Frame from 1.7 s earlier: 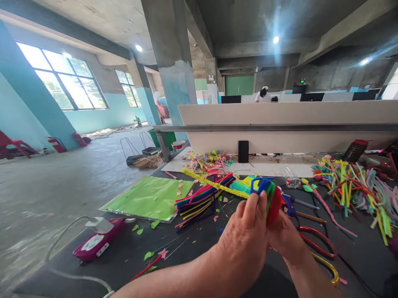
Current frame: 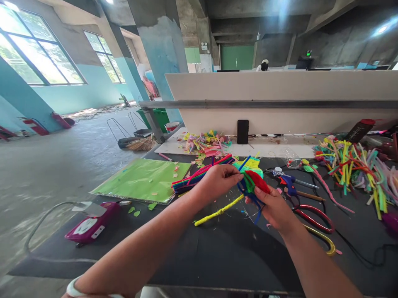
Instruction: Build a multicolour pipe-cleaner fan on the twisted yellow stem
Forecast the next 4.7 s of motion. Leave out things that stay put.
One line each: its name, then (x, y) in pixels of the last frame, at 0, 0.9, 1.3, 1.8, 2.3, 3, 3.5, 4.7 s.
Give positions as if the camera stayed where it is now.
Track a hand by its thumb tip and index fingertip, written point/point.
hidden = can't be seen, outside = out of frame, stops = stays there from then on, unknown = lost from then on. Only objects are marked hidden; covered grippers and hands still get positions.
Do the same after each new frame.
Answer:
multicolour pipe-cleaner fan with yellow stem: (252, 185) (247, 189) (244, 193) (243, 194) (244, 194) (251, 183) (255, 183) (255, 184)
left hand: (243, 176)/(240, 183) (243, 185)/(233, 192) (239, 189)/(232, 194) (240, 191)/(233, 197) (239, 187)/(234, 196) (230, 174)/(232, 170) (254, 194)/(249, 190) (249, 190)/(246, 195)
right hand: (256, 188)/(250, 180) (251, 188)/(244, 183) (247, 195)/(242, 196) (245, 198)/(240, 196) (246, 196)/(242, 195) (254, 185)/(253, 185) (254, 184)/(250, 182) (255, 186)/(252, 187)

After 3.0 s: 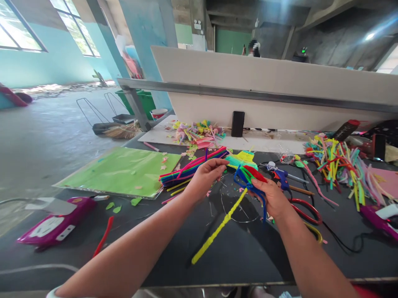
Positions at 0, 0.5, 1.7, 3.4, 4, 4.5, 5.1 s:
multicolour pipe-cleaner fan with yellow stem: (248, 178) (253, 178) (253, 179) (368, 243) (336, 285) (296, 231) (258, 179)
left hand: (227, 168)/(229, 164) (252, 189)/(246, 185) (246, 185)/(243, 190) (237, 186)/(245, 181) outside/(308, 294) unknown
right hand: (252, 180)/(250, 180) (252, 179)/(247, 177) (253, 181)/(249, 182) (324, 180)/(325, 190) (299, 172)/(295, 175) (297, 171)/(294, 169) (270, 175)/(260, 170)

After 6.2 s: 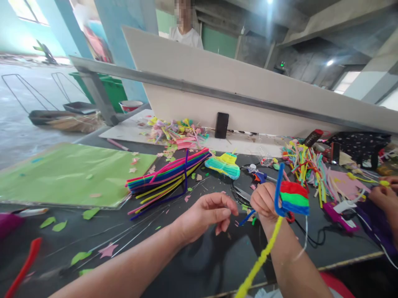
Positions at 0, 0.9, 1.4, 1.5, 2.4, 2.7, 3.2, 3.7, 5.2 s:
multicolour pipe-cleaner fan with yellow stem: (291, 200) (227, 184) (227, 188) (227, 189) (222, 182) (226, 185) (230, 174) (223, 181) (220, 185)
left hand: (230, 213)/(234, 212) (221, 191)/(218, 197) (210, 183)/(212, 187) (208, 180)/(212, 186) (214, 178)/(206, 180) (235, 176)/(230, 179) (202, 164)/(202, 155) (203, 194)/(208, 181) (209, 195)/(210, 195)
right hand: (279, 197)/(274, 206) (236, 192)/(231, 190) (243, 189)/(235, 199) (241, 192)/(236, 203) (235, 182)/(234, 174) (226, 195)/(229, 174) (235, 188)/(234, 177) (226, 192)/(224, 183) (221, 197)/(229, 176)

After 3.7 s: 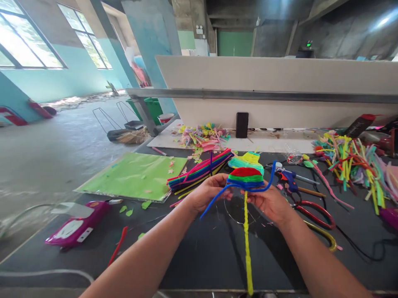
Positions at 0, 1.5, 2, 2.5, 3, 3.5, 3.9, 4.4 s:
multicolour pipe-cleaner fan with yellow stem: (246, 180) (244, 184) (243, 183) (241, 183) (235, 186) stops
left hand: (228, 192)/(232, 180) (233, 193)/(234, 193) (233, 194)/(234, 195) (234, 192)/(232, 188) (235, 194)/(236, 191) (240, 196)/(238, 192) stops
right hand: (250, 190)/(247, 182) (245, 195)/(252, 175) (248, 190)/(250, 190) (245, 188)/(249, 188) (240, 192)/(241, 191) (241, 190)/(242, 191) (251, 185)/(251, 185) (253, 182)/(254, 182)

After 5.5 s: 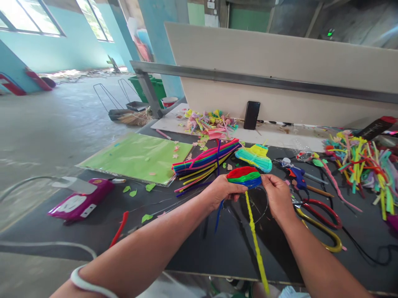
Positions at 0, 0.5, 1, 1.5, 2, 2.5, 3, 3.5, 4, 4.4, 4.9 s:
multicolour pipe-cleaner fan with yellow stem: (244, 179) (244, 178) (246, 178) (248, 177) (245, 176) (249, 175) (249, 173) (258, 169) (252, 179) stops
left hand: (248, 189)/(245, 187) (248, 189)/(246, 185) (245, 185)/(246, 178) (244, 180)/(246, 178) (242, 181)/(243, 180) (242, 184)/(242, 180) (234, 171)/(242, 178) (239, 170)/(251, 173) (251, 187)/(250, 186) (249, 189)/(250, 185) (250, 191)/(251, 188)
right hand: (262, 177)/(257, 176) (257, 180)/(255, 184) (258, 178)/(258, 181) (262, 176)/(260, 180) (253, 184)/(251, 179) (256, 180)/(255, 180) (257, 182)/(256, 180) (266, 176)/(269, 182) (259, 181)/(265, 196) (257, 183)/(265, 197) (257, 185)/(264, 195)

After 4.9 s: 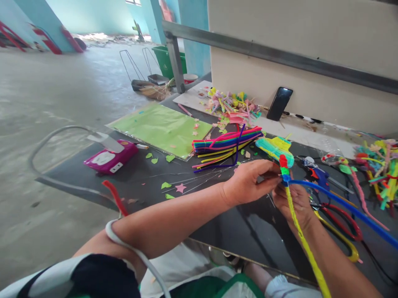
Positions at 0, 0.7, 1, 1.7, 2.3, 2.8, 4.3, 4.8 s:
multicolour pipe-cleaner fan with yellow stem: (285, 171) (295, 160) (287, 163) (267, 173) (255, 169) (266, 175) (279, 167) (282, 162)
left hand: (281, 181)/(281, 178) (277, 161)/(282, 166) (275, 161)/(278, 165) (265, 173)/(257, 180) (259, 163)/(250, 180) (266, 172)/(256, 188) (256, 169)/(272, 158) (263, 158)/(260, 157)
right hand: (283, 177)/(290, 189) (313, 167)/(305, 178) (309, 169)/(301, 174) (294, 192)/(290, 185) (293, 186)/(288, 183) (280, 191)/(278, 186) (292, 172)/(286, 170) (295, 171)/(292, 165)

